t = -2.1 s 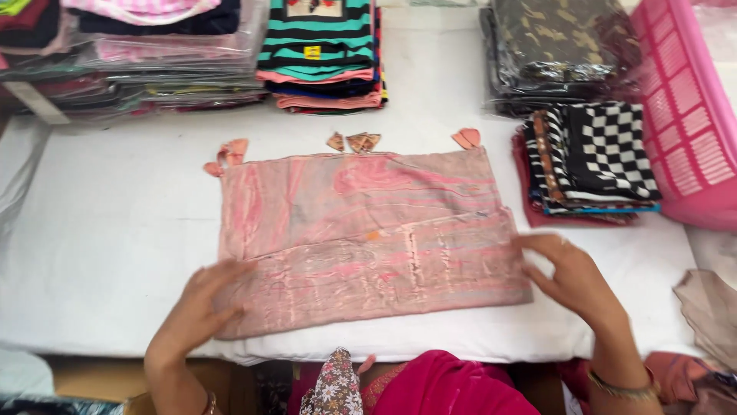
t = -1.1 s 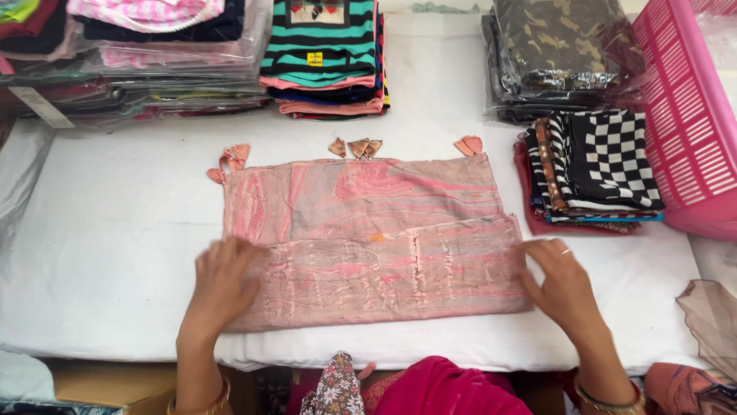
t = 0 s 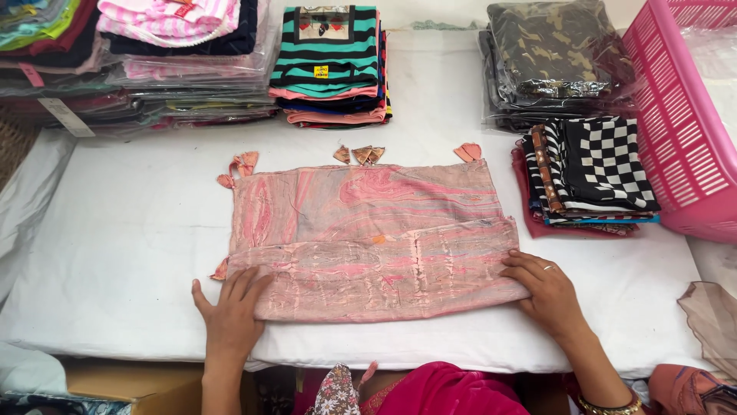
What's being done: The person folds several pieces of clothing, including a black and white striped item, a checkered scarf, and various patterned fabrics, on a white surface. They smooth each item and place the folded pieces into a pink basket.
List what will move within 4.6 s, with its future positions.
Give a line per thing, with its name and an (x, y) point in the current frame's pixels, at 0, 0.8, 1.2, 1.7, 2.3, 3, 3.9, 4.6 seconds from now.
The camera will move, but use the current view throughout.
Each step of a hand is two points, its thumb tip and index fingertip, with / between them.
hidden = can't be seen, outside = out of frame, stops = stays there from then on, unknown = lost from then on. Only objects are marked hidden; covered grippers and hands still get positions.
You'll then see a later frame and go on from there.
pink marbled scarf with tassels: (371, 244) (358, 220) (365, 215) (364, 218) (368, 218) (361, 239) (368, 244) (362, 244)
left hand: (254, 315)/(269, 277) (224, 206)/(224, 193) (324, 217)/(324, 189) (290, 285)/(285, 229) (228, 251)/(241, 228) (260, 272)/(260, 232) (267, 287)/(266, 269) (393, 322)/(399, 266)
right hand: (519, 290)/(505, 271) (504, 170)/(502, 161) (428, 223)/(424, 180) (491, 257)/(472, 211) (524, 205)/(515, 196) (492, 212)/(485, 187) (516, 235)/(499, 220) (484, 221)/(498, 179)

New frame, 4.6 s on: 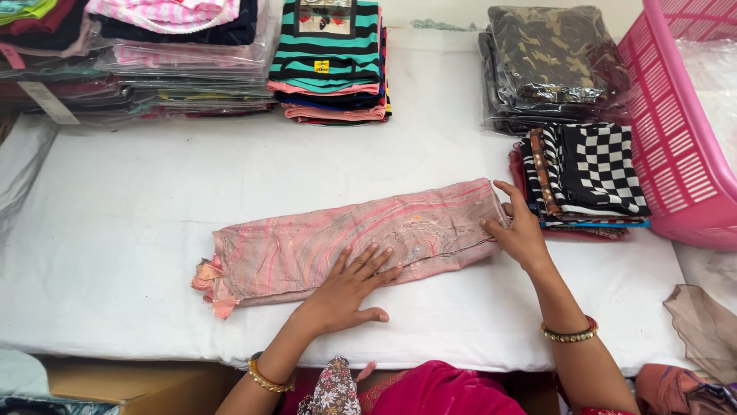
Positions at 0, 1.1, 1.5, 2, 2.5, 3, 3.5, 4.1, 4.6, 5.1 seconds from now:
pink marbled scarf with tassels: (359, 244) (318, 250) (314, 255) (339, 250) (375, 243) (375, 243) (380, 250) (485, 197) (611, 159) (628, 156)
left hand: (389, 324)/(395, 267) (318, 273)/(315, 244) (219, 282)/(178, 260) (286, 255)/(270, 215) (374, 241)/(370, 213) (398, 272)/(393, 228) (385, 263)/(389, 236) (334, 215)/(339, 209) (342, 219)/(347, 216) (344, 223)/(348, 218)
right hand: (482, 223)/(496, 182) (348, 281)/(338, 232) (343, 285)/(331, 237) (364, 224)/(356, 219) (397, 219)/(394, 185) (416, 215)/(414, 190) (392, 220)/(393, 183) (527, 181)/(519, 164) (645, 178)/(641, 175) (654, 183)/(696, 167)

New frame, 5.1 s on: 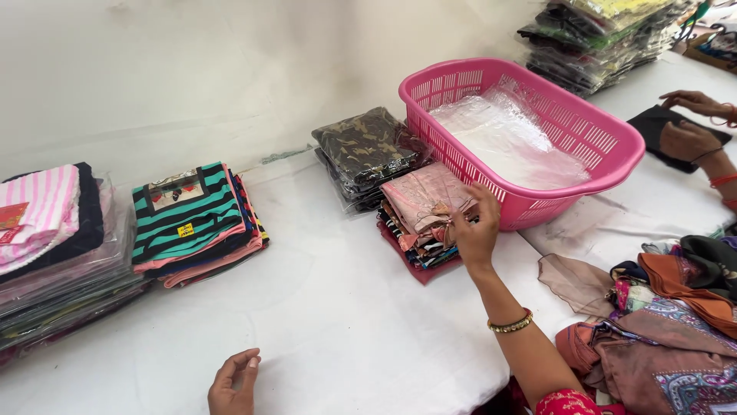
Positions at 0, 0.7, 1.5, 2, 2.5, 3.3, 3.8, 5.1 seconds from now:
orange-bordered paisley scarf: (689, 288) (689, 288) (689, 288) (689, 288) (660, 265) (522, 278) (357, 343) (370, 338)
left hand: (253, 359)/(256, 352) (260, 362)/(260, 356) (275, 359)/(274, 353) (282, 366)/(279, 358) (286, 368)/(281, 357) (288, 355)/(286, 346) (263, 354)/(260, 342) (380, 326)/(370, 293)
right hand: (455, 206)/(468, 187) (408, 220)/(416, 184) (493, 226)/(493, 209) (608, 276)/(622, 247) (703, 268)/(718, 272) (522, 255)/(462, 271) (395, 310)/(381, 293) (424, 288)/(423, 281)

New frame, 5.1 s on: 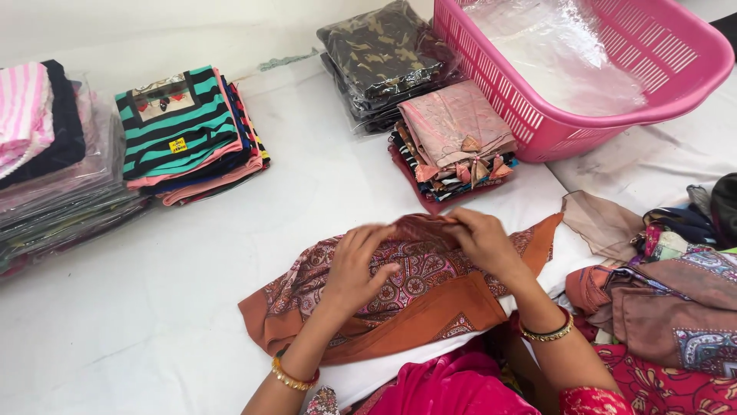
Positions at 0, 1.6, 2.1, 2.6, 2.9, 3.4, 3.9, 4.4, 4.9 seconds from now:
orange-bordered paisley scarf: (397, 288) (168, 67) (252, 234) (307, 296) (287, 276) (257, 265) (260, 279) (268, 280) (264, 263)
left hand: (400, 265)/(391, 231) outside outside/(53, 397) (168, 372)/(181, 360) (165, 370)/(177, 360) (246, 397)/(240, 344) (201, 405)/(201, 393) (145, 321)/(147, 303) (294, 271)/(284, 245)

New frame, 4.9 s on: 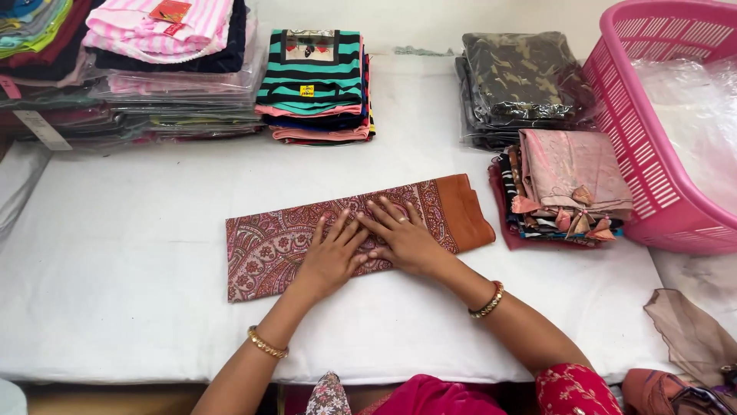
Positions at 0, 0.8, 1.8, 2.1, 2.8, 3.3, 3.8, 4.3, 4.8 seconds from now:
orange-bordered paisley scarf: (357, 236) (356, 236) (350, 255) (325, 269) (311, 260) (315, 260) (363, 248) (369, 239) (370, 248)
left hand: (363, 253)/(362, 225) (253, 288)/(259, 271) (308, 254)/(299, 228) (319, 235)/(337, 224) (273, 261)/(244, 232) (239, 274)/(207, 250) (377, 249)/(369, 196) (394, 272)/(379, 238) (394, 288)/(392, 260)
right hand: (372, 250)/(366, 213) (480, 239)/(474, 227) (442, 221)/(454, 178) (374, 237)/(366, 188) (335, 304)/(317, 257) (332, 291)/(317, 250) (383, 190)/(372, 189) (378, 221)/(373, 187) (375, 223)/(384, 195)

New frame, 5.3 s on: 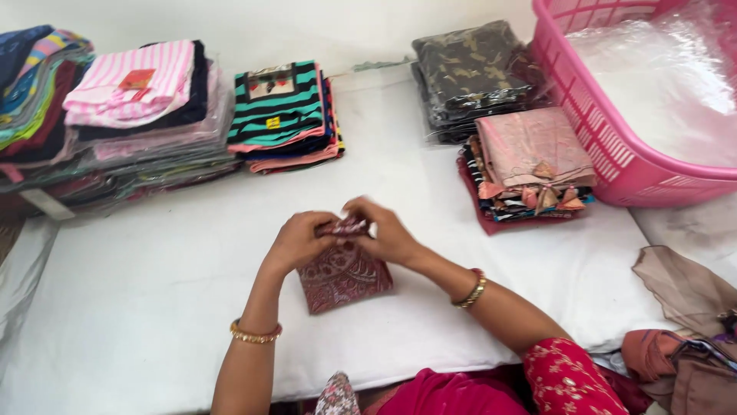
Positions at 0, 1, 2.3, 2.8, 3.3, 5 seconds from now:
orange-bordered paisley scarf: (343, 267) (563, 120) (556, 137) (567, 147) stops
brown scarf with blue pattern: (705, 380) (705, 380) (705, 380) (705, 380) outside (364, 256)
left hand: (342, 243)/(340, 221) (499, 141)/(517, 123) (525, 170)/(522, 136) (468, 316)/(490, 285) (383, 310)/(413, 242) unknown
right hand: (350, 240)/(347, 212) (592, 128)/(593, 125) (534, 166)/(545, 138) outside outside (446, 219)/(438, 202)

